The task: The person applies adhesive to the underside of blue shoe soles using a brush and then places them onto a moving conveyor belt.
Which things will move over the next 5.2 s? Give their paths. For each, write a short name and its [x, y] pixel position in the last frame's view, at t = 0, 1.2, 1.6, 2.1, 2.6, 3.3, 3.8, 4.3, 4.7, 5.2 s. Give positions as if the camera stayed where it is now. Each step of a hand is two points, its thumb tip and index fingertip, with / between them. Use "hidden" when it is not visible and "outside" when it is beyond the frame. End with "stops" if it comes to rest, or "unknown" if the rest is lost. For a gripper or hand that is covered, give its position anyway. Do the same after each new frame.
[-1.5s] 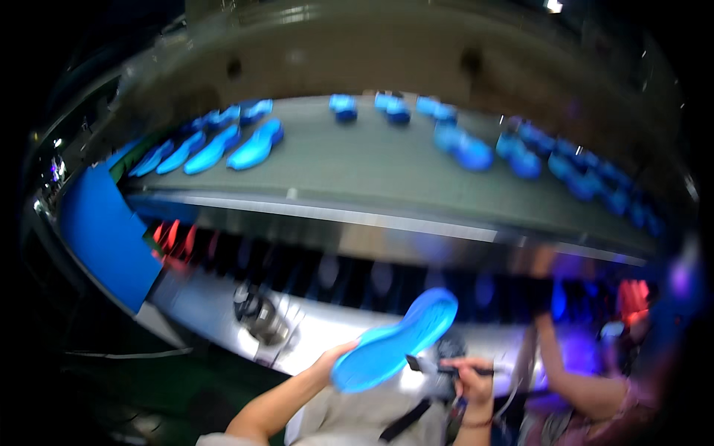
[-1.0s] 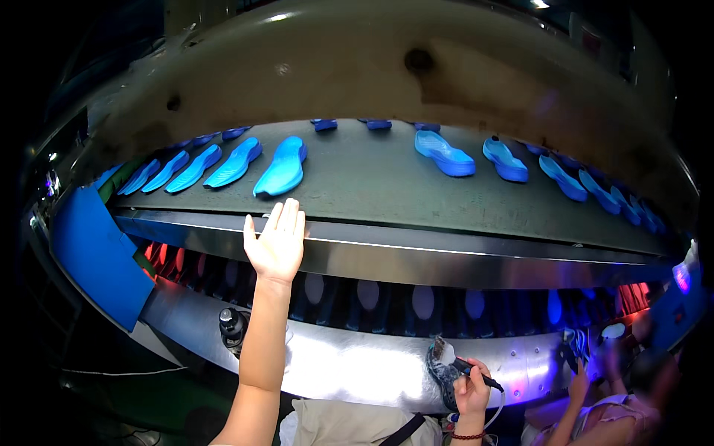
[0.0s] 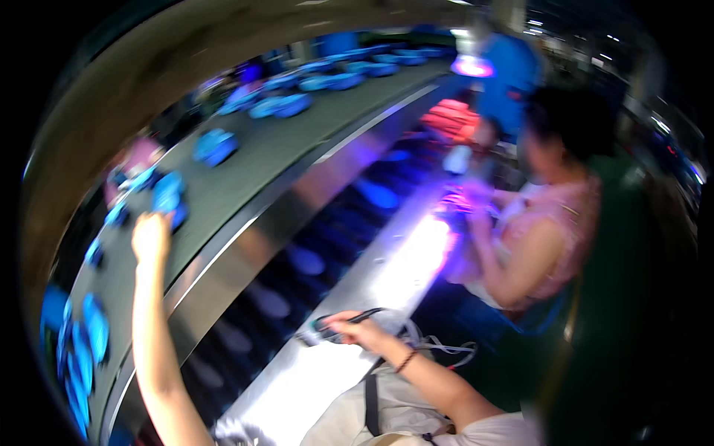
black-handled glue brush with tube: [340, 324] [322, 362] [304, 349] [341, 409] [296, 359] [323, 377] [348, 393] [349, 387] [341, 392] [367, 399]
blue shoe sole: [170, 198] [296, 384] [302, 385] [276, 386] [294, 388] [287, 370] [243, 382] [233, 377] [264, 343] [334, 385]
left hand: [173, 215]/[161, 220] [259, 392]/[300, 364] [264, 389]/[305, 360] [244, 395]/[278, 364] [254, 392]/[291, 363] [241, 383]/[282, 343] [217, 410]/[241, 357] [202, 408]/[231, 352] [252, 392]/[274, 357] [298, 396]/[328, 387]
right hand: [333, 325]/[327, 323] [322, 367]/[310, 361] [305, 348]/[296, 342] [330, 414]/[321, 410] [293, 375]/[280, 371] [322, 382]/[307, 378] [346, 400]/[332, 398] [351, 395]/[334, 390] [342, 397]/[326, 392] [373, 415]/[357, 416]

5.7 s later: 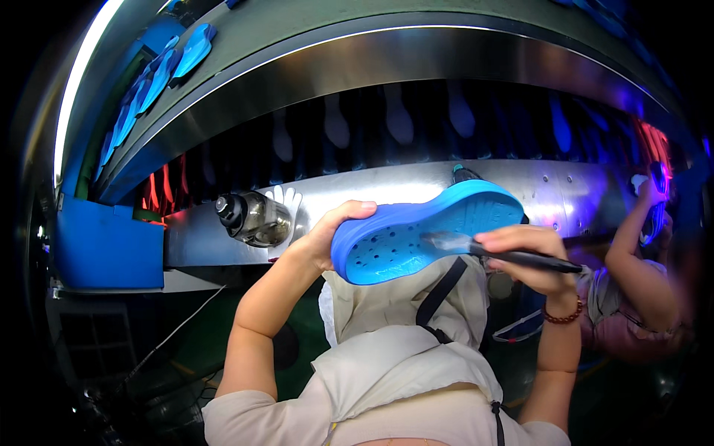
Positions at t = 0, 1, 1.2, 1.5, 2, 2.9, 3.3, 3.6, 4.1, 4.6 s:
black-handled glue brush with tube: [502, 252] [441, 248] [463, 248] [464, 254] [428, 290] [478, 284] [509, 280] [511, 254] [518, 189] [458, 264]
blue shoe sole: [426, 232] [384, 206] [367, 199] [354, 171] [390, 128] [460, 220] [431, 226] [417, 209] [435, 199] [429, 172]
left hand: [367, 200]/[402, 213] [311, 177]/[379, 153] [286, 175]/[354, 144] [266, 155]/[343, 123] [320, 170]/[384, 143] [409, 190]/[429, 212] [386, 194]/[410, 212] [366, 191]/[398, 200] [382, 194]/[421, 196] [354, 188]/[393, 182]
right hand: [489, 272]/[481, 256] [422, 255]/[415, 237] [436, 268]/[431, 253] [458, 270]/[450, 253] [418, 287]/[412, 267] [467, 293]/[451, 286] [495, 285]/[483, 274] [491, 264]/[479, 248] [503, 179]/[501, 167] [483, 246]/[460, 234]

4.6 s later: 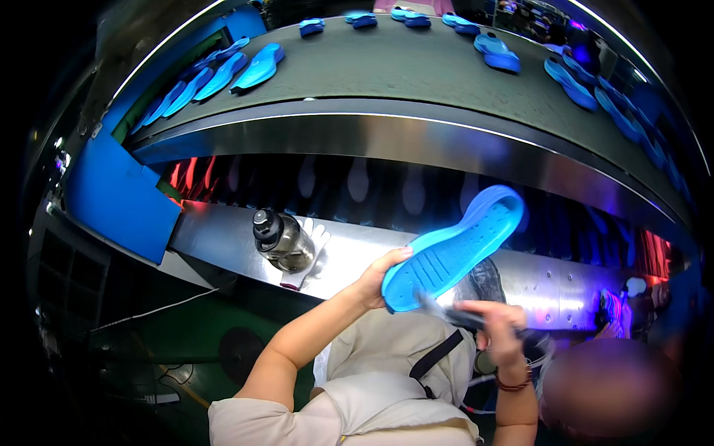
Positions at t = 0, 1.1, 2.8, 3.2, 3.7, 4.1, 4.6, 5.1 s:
black-handled glue brush with tube: [469, 319] [544, 289] [485, 245] [463, 324] [498, 268] [486, 308] [490, 313] [492, 299]
blue shoe sole: [453, 249] [326, 54] stops
blue shoe sole: [496, 52] [525, 46] [450, 286] [420, 264] [450, 277] [440, 247] [422, 222] [438, 211]
left hand: [405, 246]/[431, 249] [518, 64]/[511, 27] [413, 259]/[462, 266] [382, 243]/[433, 249] [404, 245]/[461, 254] [383, 227]/[456, 232] [351, 215]/[432, 206] [375, 203]/[443, 201]
right hand: [490, 308]/[475, 298] [558, 283]/[548, 273] [473, 242]/[473, 235] [454, 319]/[452, 308] [480, 281]/[477, 268] [473, 316]/[469, 301] [476, 319]/[476, 305] [492, 304]/[487, 290]

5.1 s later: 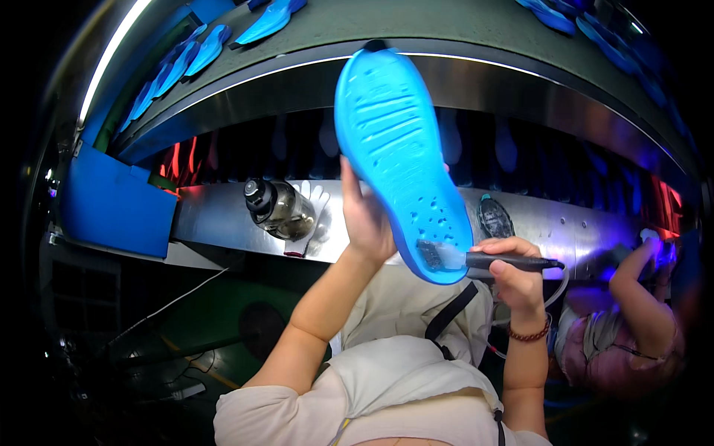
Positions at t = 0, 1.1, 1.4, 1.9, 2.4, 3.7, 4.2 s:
black-handled glue brush with tube: [489, 260] [502, 298] [500, 297] [456, 294] [485, 272] [477, 295] [501, 305]
blue shoe sole: [402, 164] [433, 250] [422, 237] [407, 215] [389, 211] [432, 139] [471, 253]
left hand: [338, 163]/[420, 148] [403, 211]/[427, 234] [360, 189]/[402, 208] [362, 191]/[421, 187] [332, 184]/[400, 169] [371, 146]/[437, 140] [451, 223]/[466, 236]
right hand: [489, 266]/[483, 250] [492, 304]/[485, 291] [490, 306]/[485, 290] [445, 289]/[441, 278] [462, 282]/[457, 267] [465, 303]/[460, 289] [486, 315]/[475, 308]

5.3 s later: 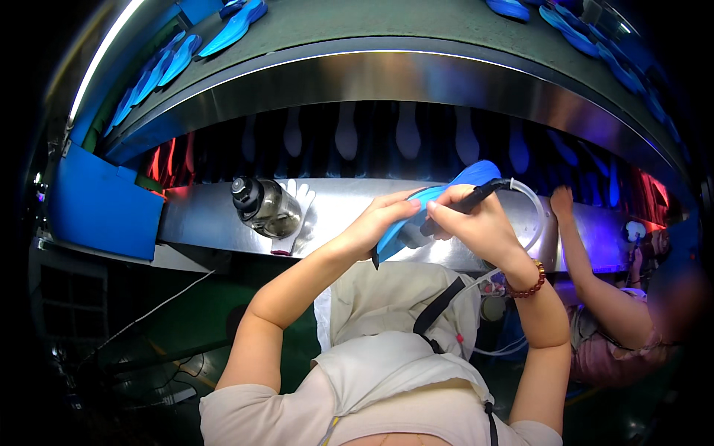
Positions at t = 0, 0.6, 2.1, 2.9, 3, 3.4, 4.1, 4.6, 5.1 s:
black-handled glue brush with tube: [457, 207] [453, 193] [467, 187] [462, 236] [478, 223] [482, 220] [513, 285] [449, 298] [452, 301]
blue shoe sole: [430, 209] [418, 218] [416, 209] [409, 199] [409, 199] [411, 201] [413, 193] [424, 186] [421, 184]
left hand: [418, 202]/[435, 201] [409, 205]/[425, 204] [392, 195]/[418, 197] [374, 190]/[405, 194] [370, 191]/[404, 195] [367, 193]/[409, 196] [371, 216]/[398, 194] [390, 244]/[398, 194] [384, 244]/[395, 195]
right hand: [433, 206]/[435, 218] [437, 178]/[441, 194] [446, 184]/[449, 179] [477, 227]/[455, 223] [506, 212]/[477, 213] [516, 206]/[486, 209] [500, 273]/[488, 256] [449, 260]/[428, 241] [450, 270]/[432, 250]

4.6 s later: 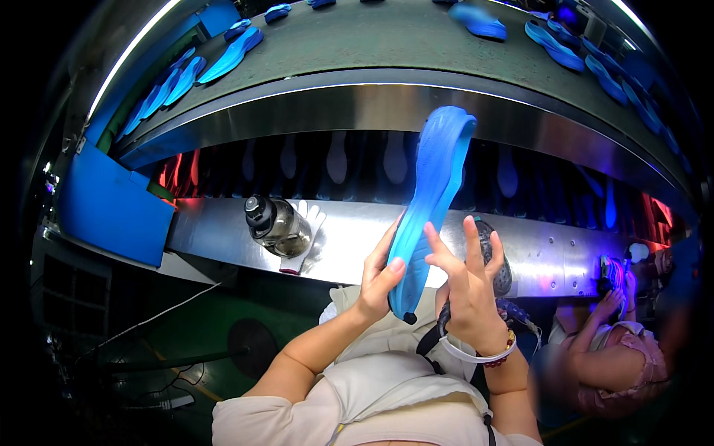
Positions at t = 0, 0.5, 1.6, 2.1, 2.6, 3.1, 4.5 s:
black-handled glue brush with tube: [452, 312] [455, 316] [514, 270] [515, 277] [518, 279] [464, 298] [502, 235]
blue shoe sole: [430, 212] [427, 210] [292, 38] stops
blue shoe sole: [480, 21] [480, 21] [480, 21] [510, 26] [471, 145] [435, 259] [401, 256]
left hand: [399, 262]/[406, 217] [393, 262]/[404, 218] [505, 14]/outside [504, 61]/[494, 43] [398, 193]/[448, 182] [449, 245]/[457, 246] [383, 247]/[419, 250]
right hand: [452, 278]/[434, 260] [453, 287]/[437, 268] [513, 265]/[506, 242] [511, 269]/[509, 245] [520, 264]/[519, 233] [463, 281]/[455, 270] [507, 240]/[505, 227]

